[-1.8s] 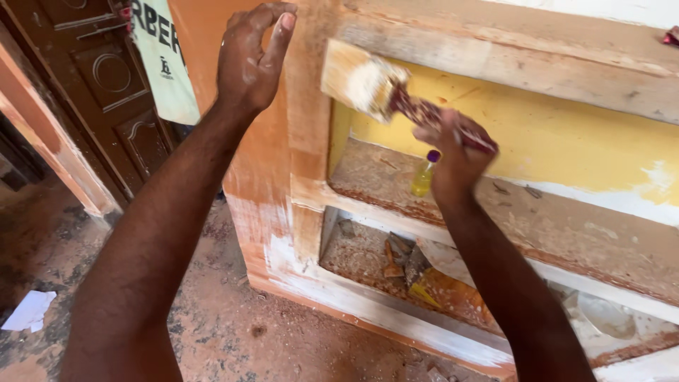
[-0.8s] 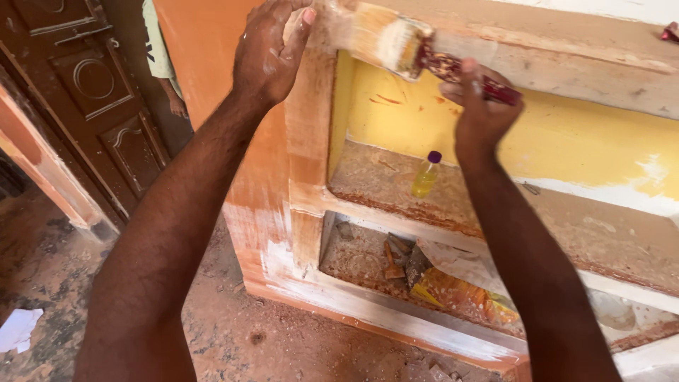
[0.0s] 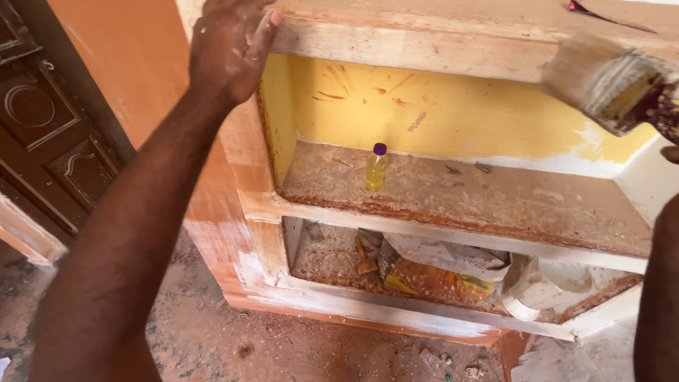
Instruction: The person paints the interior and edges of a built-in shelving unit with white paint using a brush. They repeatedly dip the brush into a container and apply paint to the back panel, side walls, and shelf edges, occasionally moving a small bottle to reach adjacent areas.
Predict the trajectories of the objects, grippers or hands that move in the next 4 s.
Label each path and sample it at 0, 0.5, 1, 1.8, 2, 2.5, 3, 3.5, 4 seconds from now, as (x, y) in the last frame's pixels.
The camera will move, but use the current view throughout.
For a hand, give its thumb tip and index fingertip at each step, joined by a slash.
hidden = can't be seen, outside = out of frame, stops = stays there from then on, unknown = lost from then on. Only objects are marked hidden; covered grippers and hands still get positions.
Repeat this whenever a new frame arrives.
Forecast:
paintbrush with dark red handle: (647, 101) (451, 84) (199, 71) outside outside (462, 103) (570, 102) outside (462, 102)
left hand: (272, 14)/(269, 21) (233, 24)/(232, 13) (87, 18)/(106, 1) (335, 49)/(326, 14) (358, 44)/(343, 10) (357, 29)/(339, 12) (342, 33)/(332, 17) (339, 35)/(326, 28) (337, 38)/(334, 21)
right hand: (656, 135)/(653, 132) (447, 104)/(454, 93) (195, 88)/(200, 66) outside outside (436, 130)/(456, 117) (623, 121)/(616, 127) outside (426, 126)/(448, 107)

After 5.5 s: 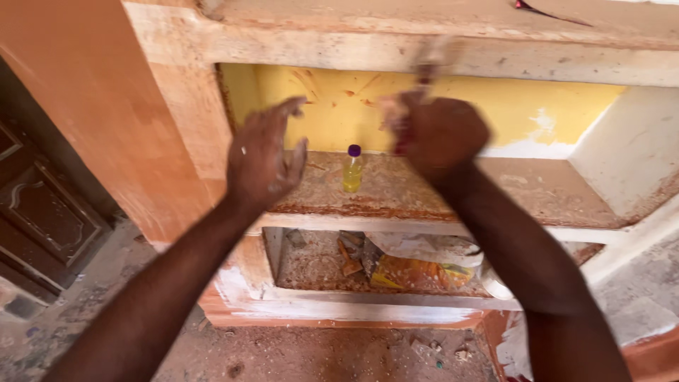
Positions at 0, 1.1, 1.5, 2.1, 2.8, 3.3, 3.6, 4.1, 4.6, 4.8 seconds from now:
paintbrush with dark red handle: (422, 85) (185, 76) (70, 90) (165, 95) (128, 74) (45, 76) (193, 63) (120, 44) outside (154, 50)
left hand: (300, 139)/(297, 97) (190, 71)/(185, 67) (72, 85)/(58, 81) (171, 78)/(161, 60) (140, 60)/(126, 52) (67, 39)/(46, 43) (203, 55)/(184, 32) (153, 36)/(146, 34) outside (163, 37)/(160, 40)
right hand: (396, 103)/(401, 95) (307, 74)/(314, 38) (323, 86)/(328, 60) (317, 93)/(321, 71) (317, 112)/(321, 92) (307, 107)/(312, 84) (315, 87)/(317, 57) (319, 90)/(323, 60) (316, 93)/(315, 65) (312, 95)/(313, 67)

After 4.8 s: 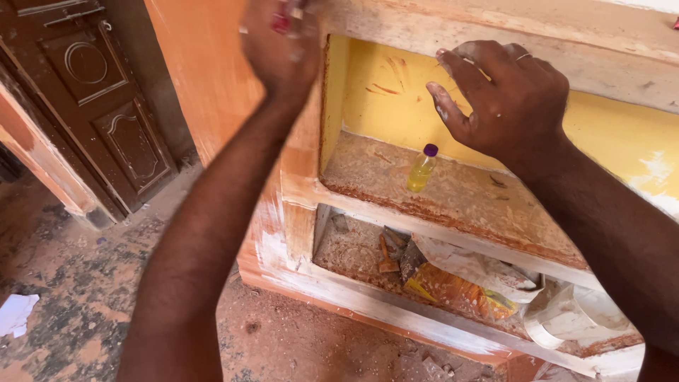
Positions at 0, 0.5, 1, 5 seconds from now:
paintbrush with dark red handle: (283, 15) outside outside outside
left hand: (295, 4)/(290, 6) outside outside (258, 40)/(255, 36)
right hand: (434, 87)/(447, 57) (440, 93)/(454, 65) (428, 90)/(444, 63) (544, 92)/(570, 27)

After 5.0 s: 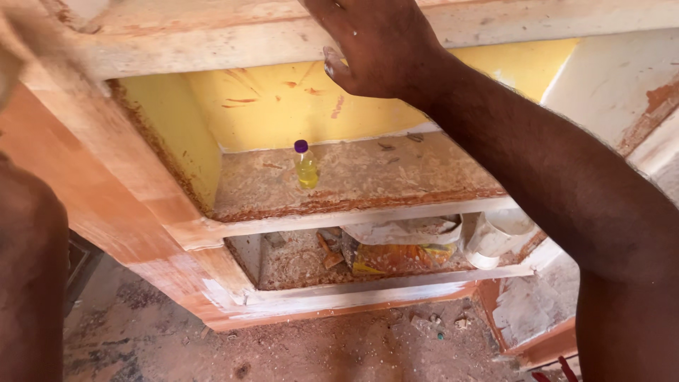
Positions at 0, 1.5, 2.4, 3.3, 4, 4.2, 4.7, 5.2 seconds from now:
paintbrush with dark red handle: (15, 48) (216, 199) (518, 285) (510, 230) (510, 233) (523, 231) (547, 249) (572, 257)
white plastic paint mug: (500, 238) (500, 238) (500, 238) (490, 246) (491, 248) (492, 248) (492, 249) (497, 252)
left hand: (23, 108)/(24, 103) (224, 212)/(220, 206) (493, 311)/(487, 282) (480, 277)/(470, 241) (467, 251)/(465, 251) (466, 251)/(465, 251) (469, 253)/(467, 251) (477, 253)/(474, 252)
right hand: (337, 63)/outside (388, 202)/(384, 162) (523, 312)/(530, 296) (503, 226)/(507, 222) (502, 226)/(505, 227) (523, 233)/(525, 225) (562, 265)/(562, 254) (587, 269)/(586, 260)

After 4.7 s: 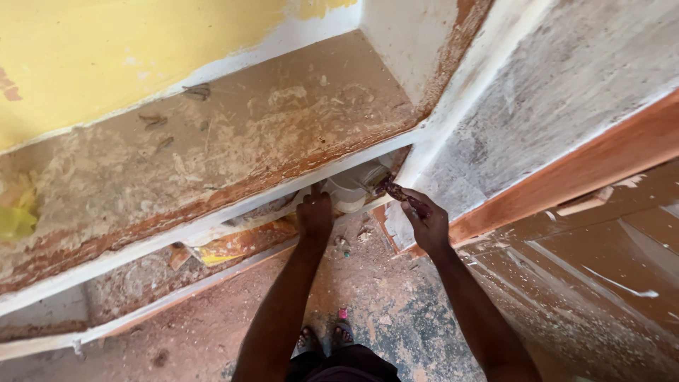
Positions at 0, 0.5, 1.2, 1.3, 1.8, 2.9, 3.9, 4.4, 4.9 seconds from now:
paintbrush with dark red handle: (390, 189) (410, 197) (403, 180) (399, 179) (399, 187) (411, 197) (415, 198) (410, 195) (391, 202)
right hand: (404, 204)/(405, 190) (422, 210)/(424, 196) (432, 181)/(423, 181) (428, 179)/(417, 182) (422, 187)/(412, 190) (440, 198)/(428, 199) (443, 197)/(432, 198) (424, 204)/(421, 191) (399, 226)/(396, 207)

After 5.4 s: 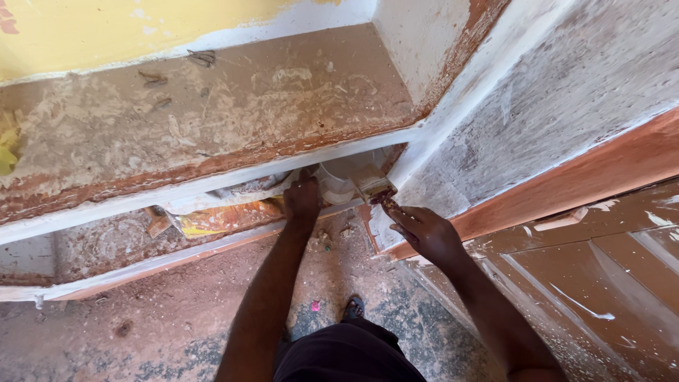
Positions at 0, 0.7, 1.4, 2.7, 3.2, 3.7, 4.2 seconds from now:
paintbrush with dark red handle: (386, 203) (397, 203) (421, 198) (266, 222) (377, 195) (471, 186) (316, 219)
left hand: (314, 190)/(312, 186) (312, 187)/(309, 185) (301, 237)/(293, 224) (199, 157)/(194, 148) (212, 169)/(193, 157) (214, 163)/(189, 161) (207, 158)/(190, 165)
right hand: (392, 228)/(392, 211) (410, 226)/(412, 208) (455, 219)/(451, 206) (272, 257)/(279, 236) (395, 221)/(395, 209) (459, 215)/(465, 204) (328, 253)/(333, 233)

